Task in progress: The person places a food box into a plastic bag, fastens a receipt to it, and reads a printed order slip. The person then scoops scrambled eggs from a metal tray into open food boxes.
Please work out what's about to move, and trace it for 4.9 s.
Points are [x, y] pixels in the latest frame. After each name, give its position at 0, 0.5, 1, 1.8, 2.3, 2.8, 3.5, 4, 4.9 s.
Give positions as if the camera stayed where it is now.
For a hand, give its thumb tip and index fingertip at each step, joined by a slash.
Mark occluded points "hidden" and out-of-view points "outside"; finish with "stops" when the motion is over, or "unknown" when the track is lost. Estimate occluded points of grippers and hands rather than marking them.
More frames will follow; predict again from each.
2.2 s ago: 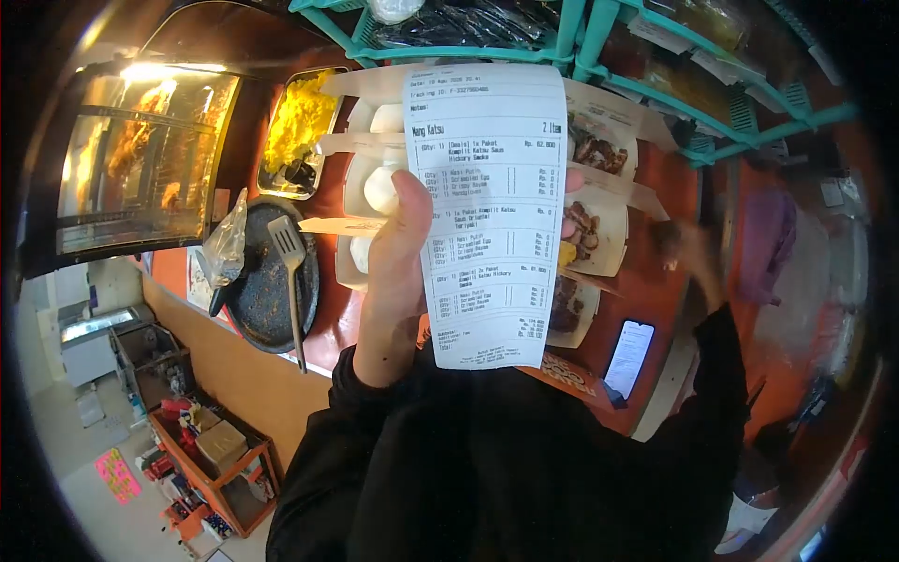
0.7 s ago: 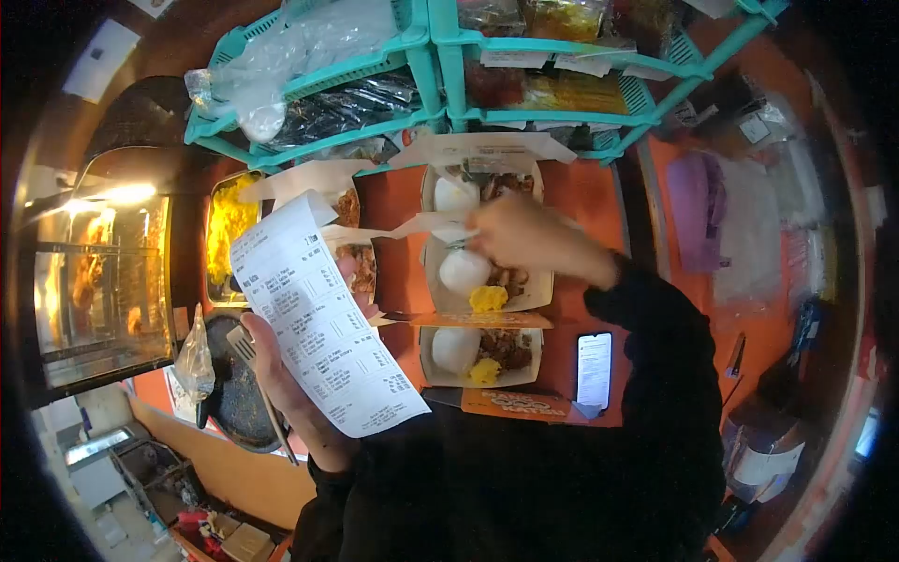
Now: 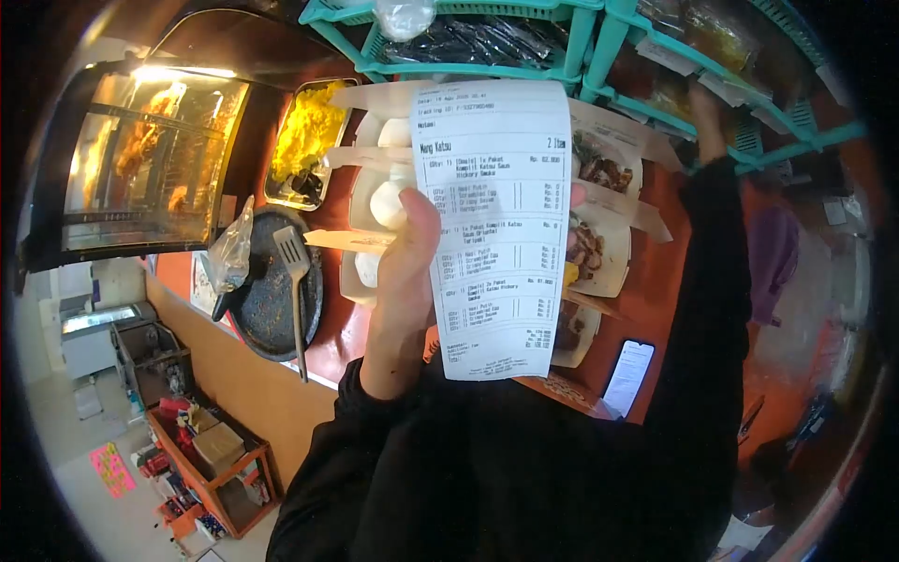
printed order receipt: [494, 229] [499, 248] [497, 257] [477, 266] [525, 215] [532, 227] [583, 306] [534, 295] [523, 361]
packet of green crispy spinach: hidden hidden hidden hidden hidden [683, 148] hidden hidden [537, 305]
left hand: [382, 190]/[525, 153] [388, 204]/[494, 165] [393, 209]/[528, 169] [407, 214]/[426, 189] [452, 139]/[458, 79] [467, 158]/[454, 76] [502, 318]/[505, 131] [442, 318]/[439, 135] [450, 448]/[315, 213]
right hand: [685, 78]/[691, 66] [600, 254]/[600, 239] [555, 229]/[551, 223] [717, 184]/[716, 189] [670, 148]/[675, 142] [683, 162]/[690, 152] [577, 330]/[578, 317] [524, 325]/[518, 308] unknown

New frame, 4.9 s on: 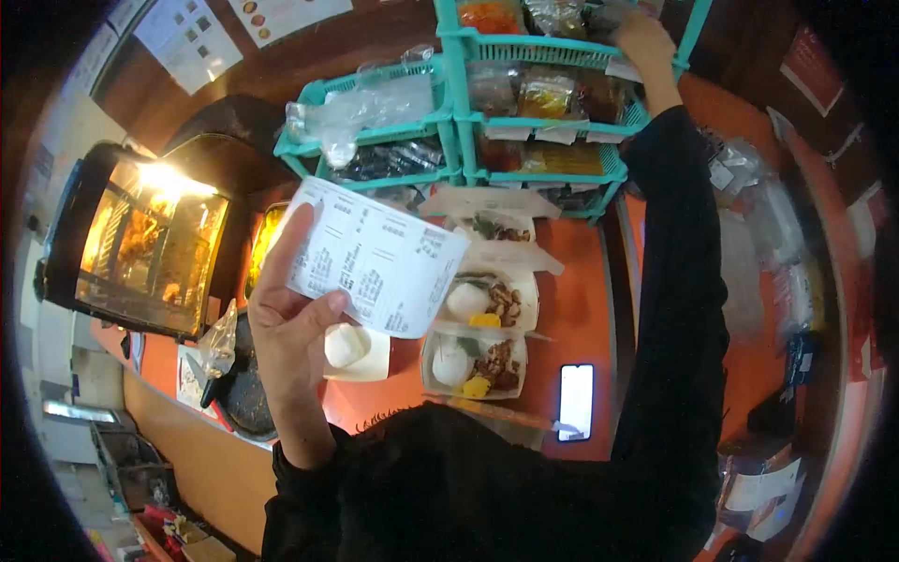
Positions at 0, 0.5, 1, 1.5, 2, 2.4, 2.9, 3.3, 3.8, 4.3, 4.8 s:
printed order receipt: [372, 259] [273, 365] [292, 356] [328, 297] [348, 290] [329, 303] [276, 343] [278, 382] [313, 356] [340, 331] [330, 347]
brown sauce packet: hidden [491, 272] [449, 330] [461, 341] stops
brown sauce packet: hidden hidden hidden hidden hidden [609, 22] [481, 398] hidden hidden hidden hidden
left hand: [349, 299]/[307, 215] [236, 382]/[225, 337] [270, 365]/[256, 328] [306, 310]/[302, 280] [322, 301]/[318, 270] [309, 312]/[306, 283] [244, 350]/[234, 319] [252, 387]/[244, 357] [293, 366]/[291, 343] [327, 354]/[331, 332] [319, 370]/[318, 342]
right hand: [621, 26]/[629, 18] [492, 293]/[481, 288] [450, 332]/[445, 327] [595, 108]/[612, 112] [625, 17]/[630, 17] [632, 16]/[635, 14] [496, 379]/[480, 372] [479, 422]/[479, 413] [474, 406]/[468, 400] [567, 209]/[576, 196] [580, 210]/[581, 207]

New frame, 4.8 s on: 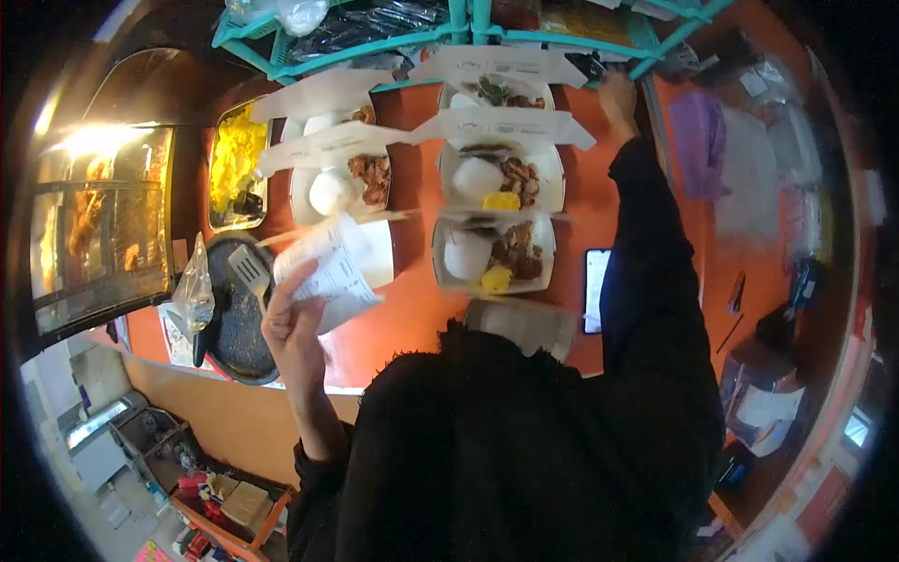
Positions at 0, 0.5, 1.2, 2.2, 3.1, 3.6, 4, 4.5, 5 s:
printed order receipt: [327, 274] [337, 349] [286, 387] [475, 356] [435, 352] [430, 331] stops
paper food box with rice and egg: [520, 327] [520, 327] [508, 324] [361, 339] stops
packet of green crispy spinach: [587, 66] [504, 319] [339, 322] stops
left hand: [317, 306]/[309, 268] [328, 363]/[325, 330] [285, 389]/[276, 364] [409, 370]/[395, 353] [359, 370]/[354, 365] [294, 339]/[288, 338] [235, 328]/[231, 325] [230, 251]/[231, 241] [307, 212]/[303, 188]
right hand: [604, 81]/[603, 79] [528, 346]/[524, 336] [546, 352]/[550, 344] [472, 341]/[475, 316] [432, 352]/[446, 312] [463, 352]/[479, 325] [319, 168]/[328, 156] [368, 190]/[393, 192] [394, 194]/[391, 188]

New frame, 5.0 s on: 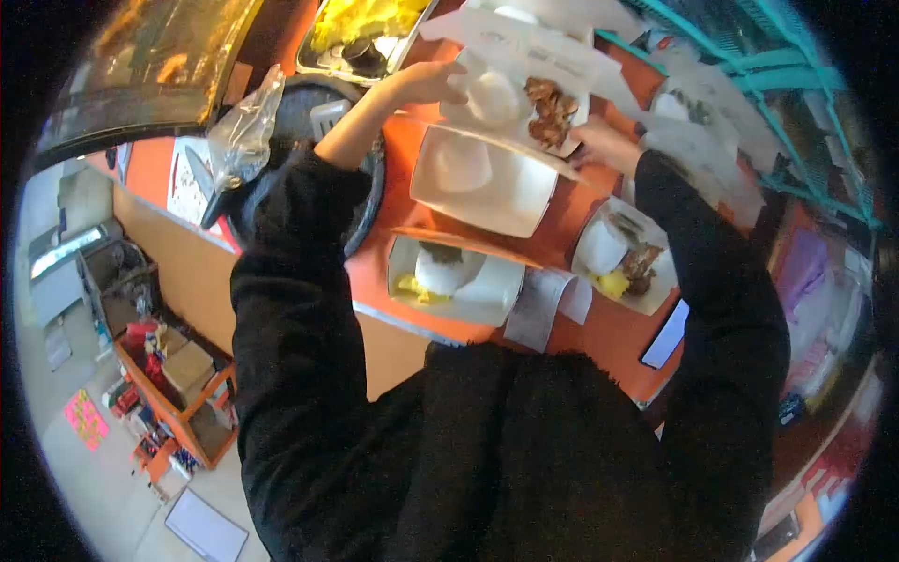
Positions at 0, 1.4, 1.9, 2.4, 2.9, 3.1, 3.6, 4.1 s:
clear plastic glove: [246, 129] [246, 129] [246, 129] [249, 129] [399, 76] [520, 54] [551, 116] [537, 128]
left hand: [461, 105]/[463, 74] [393, 273]/[384, 249] [386, 274]/[378, 264] [226, 161]/[220, 162] [405, 179]/[395, 175] [436, 182]/[428, 153] [384, 90]/[379, 78] [434, 88]/[429, 78]
right hand: [568, 145]/[563, 135] [455, 268]/[431, 247] [627, 158]/[627, 150] [442, 277]/[425, 249] [371, 95]/[363, 65] [500, 115]/[484, 85] [549, 136]/[535, 104] [528, 124]/[525, 109]

